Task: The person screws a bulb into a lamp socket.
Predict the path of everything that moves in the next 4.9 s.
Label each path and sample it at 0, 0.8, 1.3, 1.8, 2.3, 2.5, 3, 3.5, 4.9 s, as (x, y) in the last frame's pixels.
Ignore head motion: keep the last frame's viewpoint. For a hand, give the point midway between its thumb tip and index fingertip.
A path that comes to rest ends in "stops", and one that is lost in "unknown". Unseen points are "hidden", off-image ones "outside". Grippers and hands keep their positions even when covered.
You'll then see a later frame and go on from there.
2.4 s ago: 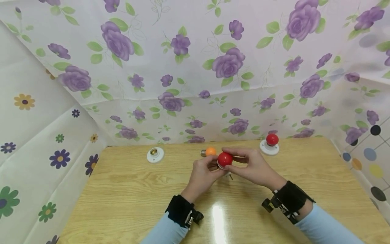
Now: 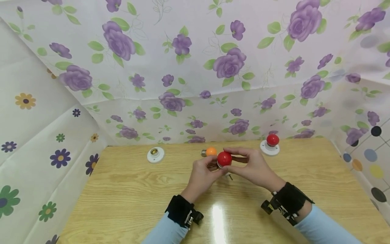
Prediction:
red light bulb: (224, 159) (226, 159) (225, 159) (225, 158) (223, 156) (222, 155) (224, 156) (226, 157) (294, 130)
white plug-in lamp socket: (225, 171) (227, 172) (225, 171) (225, 171) (224, 165) (223, 165) (224, 167) (227, 168) (289, 139)
left hand: (223, 163) (224, 164) (223, 163) (223, 162) (221, 160) (220, 160) (221, 161) (222, 162) (192, 149)
right hand: (222, 159) (223, 159) (222, 159) (222, 157) (219, 160) (220, 160) (220, 160) (222, 160) (285, 133)

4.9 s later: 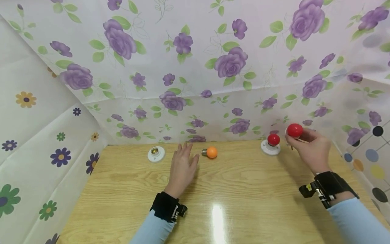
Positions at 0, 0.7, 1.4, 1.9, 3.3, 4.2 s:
red light bulb: (295, 130) (296, 137) stops
white plug-in lamp socket: (290, 139) (292, 147) stops
left hand: (193, 149) (193, 152) (196, 154) (194, 154) (156, 154) (157, 156)
right hand: (286, 133) (289, 140) (288, 140) (292, 137) (243, 154) (241, 157)

